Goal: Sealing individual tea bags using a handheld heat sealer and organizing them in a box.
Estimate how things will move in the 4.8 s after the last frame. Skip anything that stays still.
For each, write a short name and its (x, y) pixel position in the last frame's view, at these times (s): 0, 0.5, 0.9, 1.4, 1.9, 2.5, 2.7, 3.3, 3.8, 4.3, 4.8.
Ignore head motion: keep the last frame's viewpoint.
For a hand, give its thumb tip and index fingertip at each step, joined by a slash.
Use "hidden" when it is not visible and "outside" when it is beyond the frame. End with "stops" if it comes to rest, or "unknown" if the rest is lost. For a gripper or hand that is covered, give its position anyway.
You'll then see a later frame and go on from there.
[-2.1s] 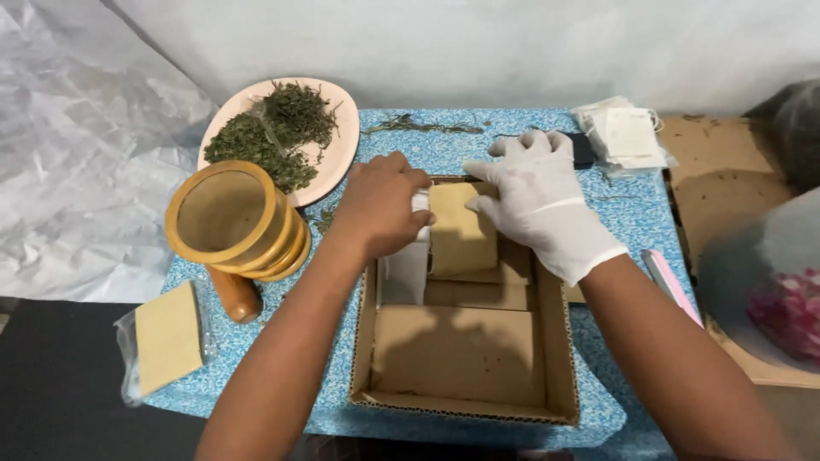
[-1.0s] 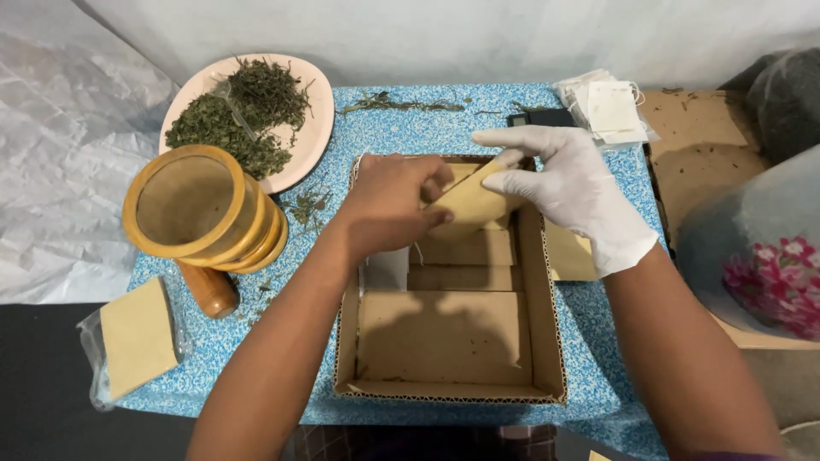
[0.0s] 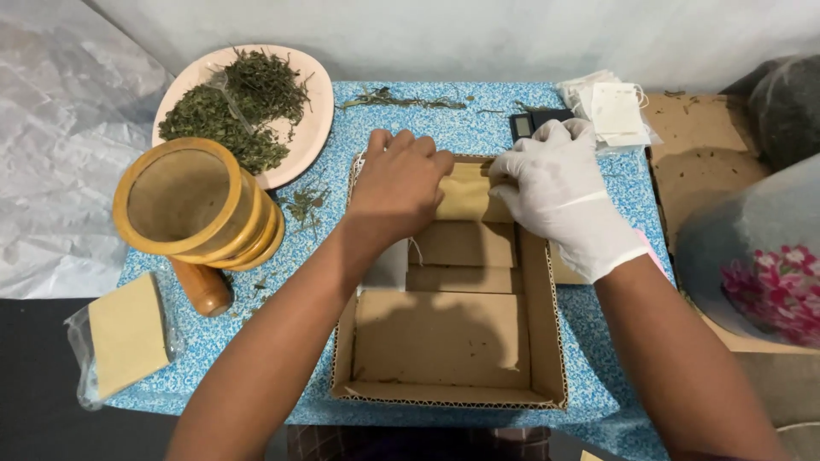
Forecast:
white tea bag: hidden hidden hidden hidden hidden hidden (390, 234) (414, 218) (446, 200) (471, 201) (473, 223)
left hand: (437, 190)/(443, 168) (437, 201)/(442, 170) (428, 192)/(436, 165) (420, 200)/(420, 176) (389, 236)/(383, 219) (382, 231)/(376, 226) (384, 234)/(379, 227) (392, 203)/(382, 216) (420, 194)/(418, 167) (446, 202)/(445, 165) (456, 217)/(464, 190)
right hand: (500, 189)/(503, 179) (502, 192)/(502, 176) (495, 194)/(494, 182) (477, 202)/(481, 189) (440, 229)/(436, 217) (434, 264)/(415, 243) (435, 272)/(420, 249) (446, 239)/(461, 236) (472, 226)/(473, 168) (504, 199)/(495, 156) (489, 207)/(479, 157)

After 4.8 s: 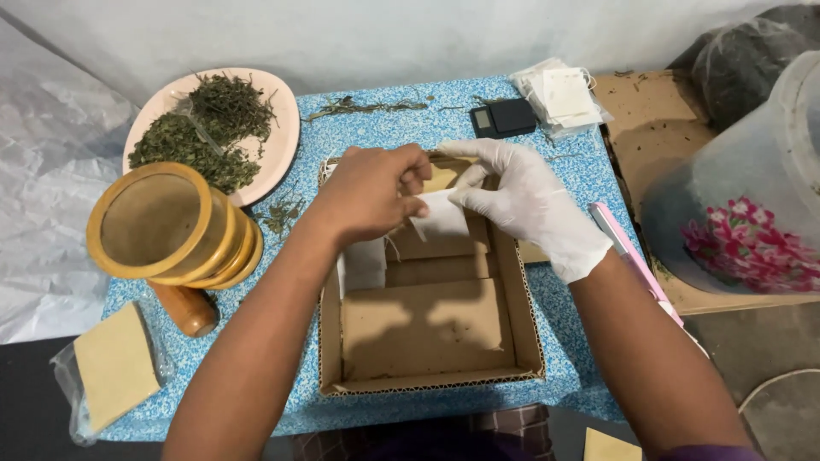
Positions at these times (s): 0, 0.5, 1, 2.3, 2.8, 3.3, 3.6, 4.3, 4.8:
white tea bag: (439, 214) (436, 201) (438, 205) (434, 200) (434, 200) (434, 200) (434, 200) (435, 203) (420, 208)
pink handheld heat sealer: (637, 262) (637, 262) (637, 262) (620, 259) (631, 245) (527, 157) (494, 163) (502, 166) (493, 180)
left hand: (422, 210)/(427, 184) (412, 187)/(420, 174) (414, 184)/(422, 176) (579, 246)/(634, 214) (597, 242)/(631, 183) (419, 183)/(414, 171) (415, 194)/(404, 181) (399, 180)/(402, 192) (407, 185)/(399, 189)
right hand: (452, 196)/(436, 150) (466, 196)/(447, 149) (457, 189)/(441, 148) (606, 253)/(632, 239) (612, 267)/(627, 230) (538, 185)/(517, 128) (470, 191)/(476, 124) (478, 192)/(479, 136) (472, 213)/(462, 155)

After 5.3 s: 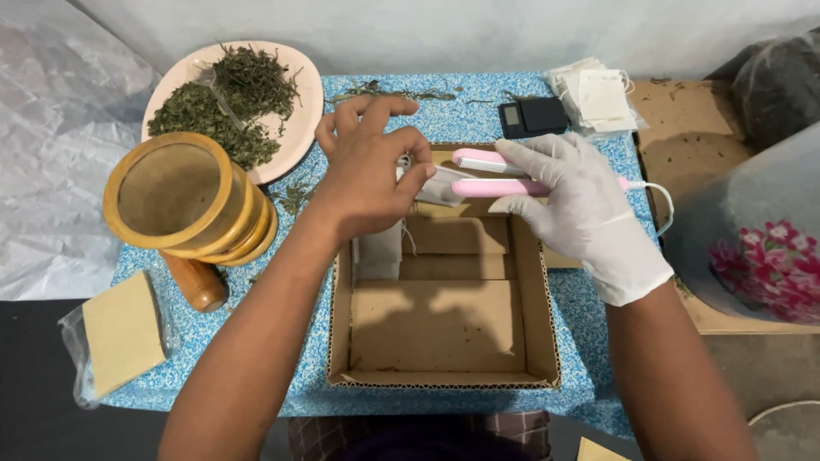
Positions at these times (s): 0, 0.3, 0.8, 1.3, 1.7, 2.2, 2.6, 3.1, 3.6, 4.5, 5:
pink handheld heat sealer: (528, 177) (525, 176) (525, 175) (502, 178) (490, 177) (491, 181) (491, 182) (491, 181) (492, 181) (493, 185) (489, 177)
left hand: (428, 170)/(426, 174) (431, 174)/(427, 180) (434, 193)/(436, 193) (427, 191)/(420, 192) (423, 191)/(418, 186) (426, 193)/(418, 186) (429, 193)/(420, 189) (430, 190)/(415, 192) (429, 192)/(418, 190) (456, 215)/(433, 169) (440, 186)/(425, 183)
right hand: (497, 205)/(499, 144) (491, 194)/(497, 154) (492, 199)/(498, 148) (468, 209)/(468, 153) (455, 205)/(460, 154) (454, 203)/(459, 159) (453, 204)/(457, 157) (454, 202)/(459, 157) (454, 200)/(462, 158) (453, 205)/(462, 165) (458, 196)/(472, 155)

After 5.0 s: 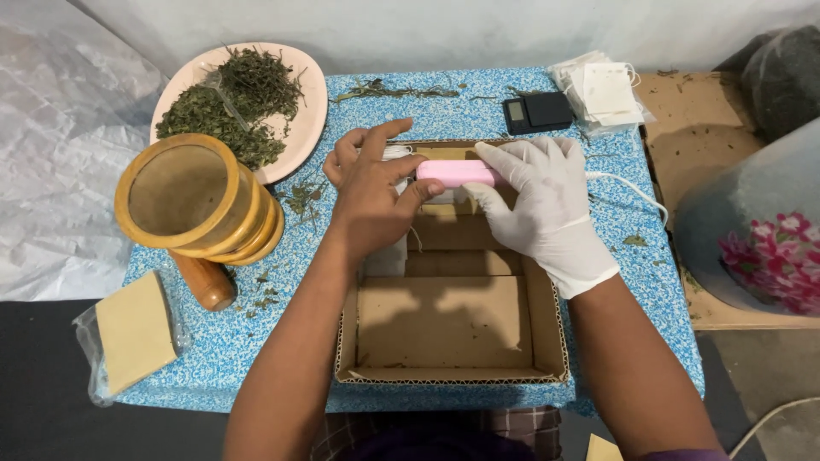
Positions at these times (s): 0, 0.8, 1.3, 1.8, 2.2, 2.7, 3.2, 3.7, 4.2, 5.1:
left hand: (446, 182)/(431, 180) (452, 195)/(433, 160) (447, 186)/(437, 163) (452, 191)/(434, 157) (449, 190)/(433, 158) (457, 200)/(437, 153) (448, 189)/(437, 160) (448, 187)/(436, 163) (449, 187)/(435, 173) (446, 187)/(433, 179)

